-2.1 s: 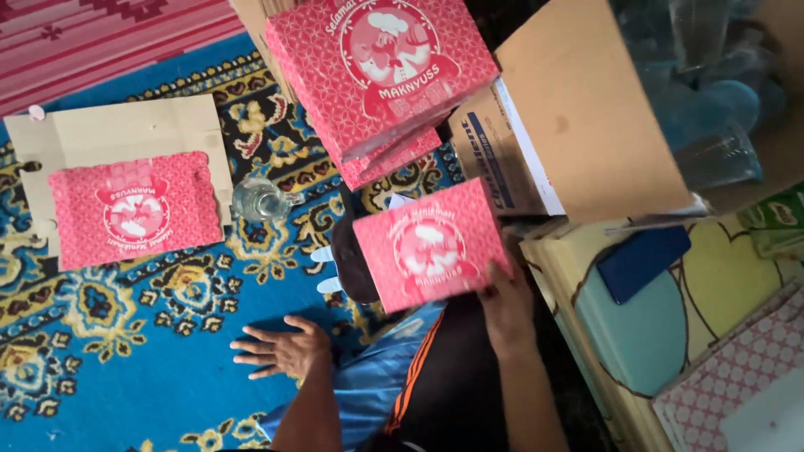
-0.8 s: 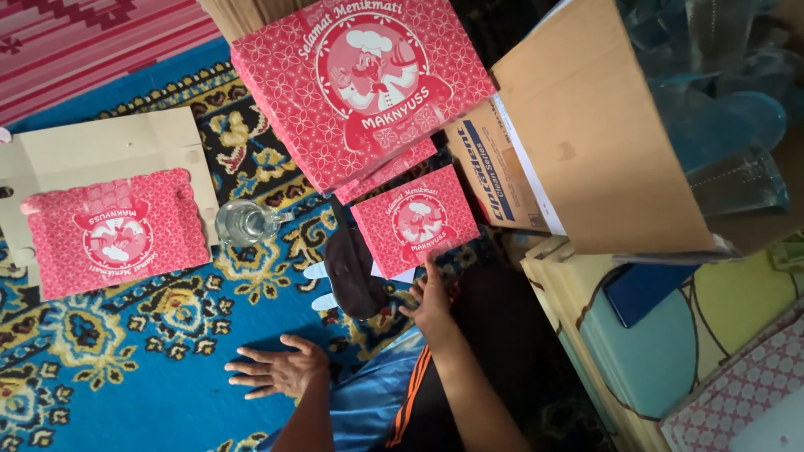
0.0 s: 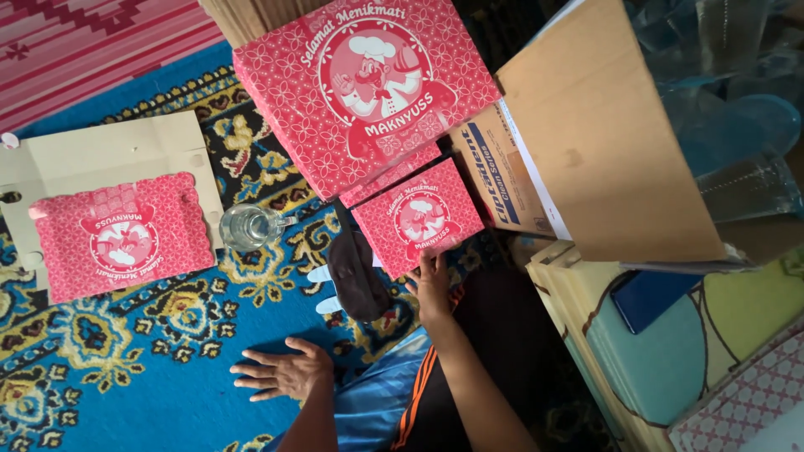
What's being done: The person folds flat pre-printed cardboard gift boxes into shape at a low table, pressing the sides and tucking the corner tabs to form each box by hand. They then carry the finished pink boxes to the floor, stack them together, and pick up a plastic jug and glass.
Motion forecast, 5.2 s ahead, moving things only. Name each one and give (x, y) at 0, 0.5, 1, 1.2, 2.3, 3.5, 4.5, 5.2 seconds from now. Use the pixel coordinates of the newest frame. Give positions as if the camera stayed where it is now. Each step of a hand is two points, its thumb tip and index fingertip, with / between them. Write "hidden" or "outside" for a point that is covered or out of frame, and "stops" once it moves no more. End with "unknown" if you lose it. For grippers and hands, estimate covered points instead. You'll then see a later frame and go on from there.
stack of pink gift boxes: (371, 88) (371, 88) (371, 88) (400, 78) (383, 90) (400, 79) (401, 77) (395, 80)
right hand: (426, 253)/(431, 246) (428, 255)/(443, 247) (488, 136)/(487, 108) (483, 116)/(478, 99) (480, 164)/(487, 111) (482, 125)/(480, 107) (308, 198)/(431, 161) (332, 189)/(425, 164)

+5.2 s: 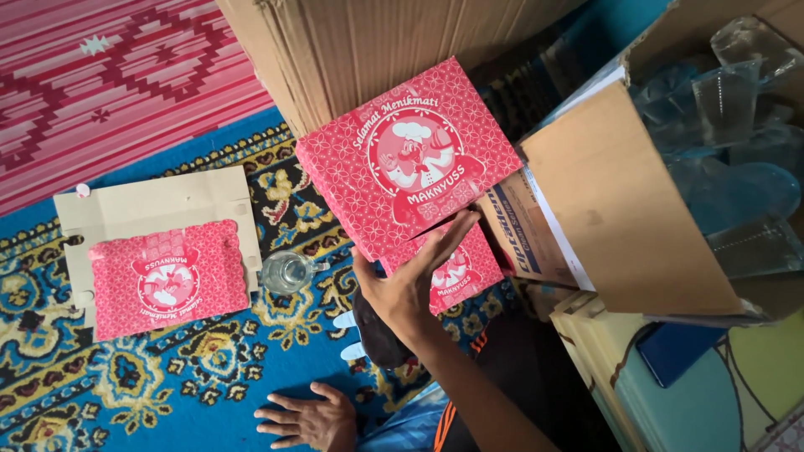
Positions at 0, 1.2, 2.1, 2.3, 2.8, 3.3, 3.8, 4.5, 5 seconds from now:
clear glass mug: (288, 272) (288, 272) (288, 272) (288, 272) (288, 272) (288, 272) (288, 272) (288, 272) (312, 280)
left hand: (311, 384)/(267, 399) (310, 381)/(268, 397) (303, 379)/(258, 393) (309, 384)/(264, 397) (310, 388)/(266, 402) (309, 389)/(265, 404) (314, 389)/(271, 403) (329, 390)/(283, 403) (332, 387)/(287, 400)
right hand: (355, 247)/(438, 225) (354, 310)/(389, 270) (460, 282)/(490, 257) (461, 288)/(490, 261) (454, 297)/(480, 266) (454, 295)/(479, 265) (439, 317)/(443, 317) (339, 282)/(341, 275) (343, 299)/(334, 305)

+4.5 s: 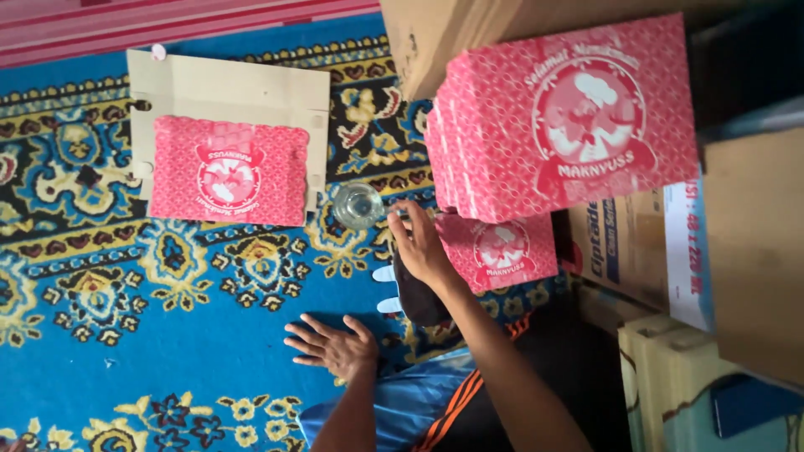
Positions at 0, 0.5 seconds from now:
right hand: (391, 218)/(392, 212) (390, 236)/(377, 240)

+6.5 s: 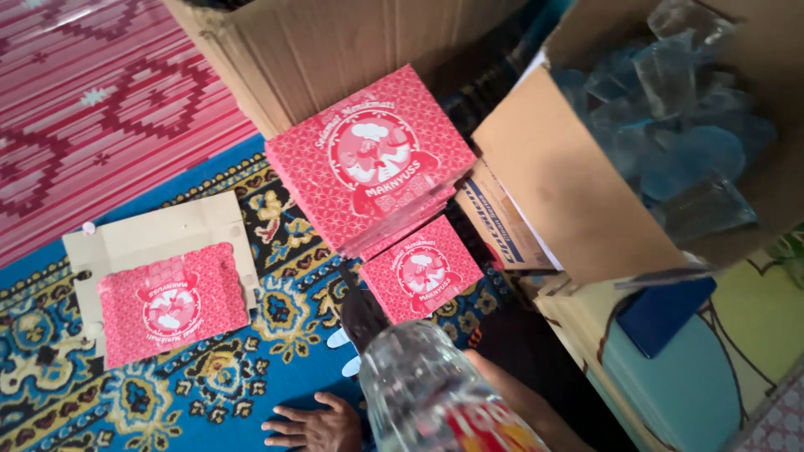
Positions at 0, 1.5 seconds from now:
clear glass mug: (440, 395) (330, 283)
left hand: (316, 394)/(275, 410) (341, 387)/(296, 403)
right hand: (456, 407)/(419, 404) (353, 292)/(342, 289)

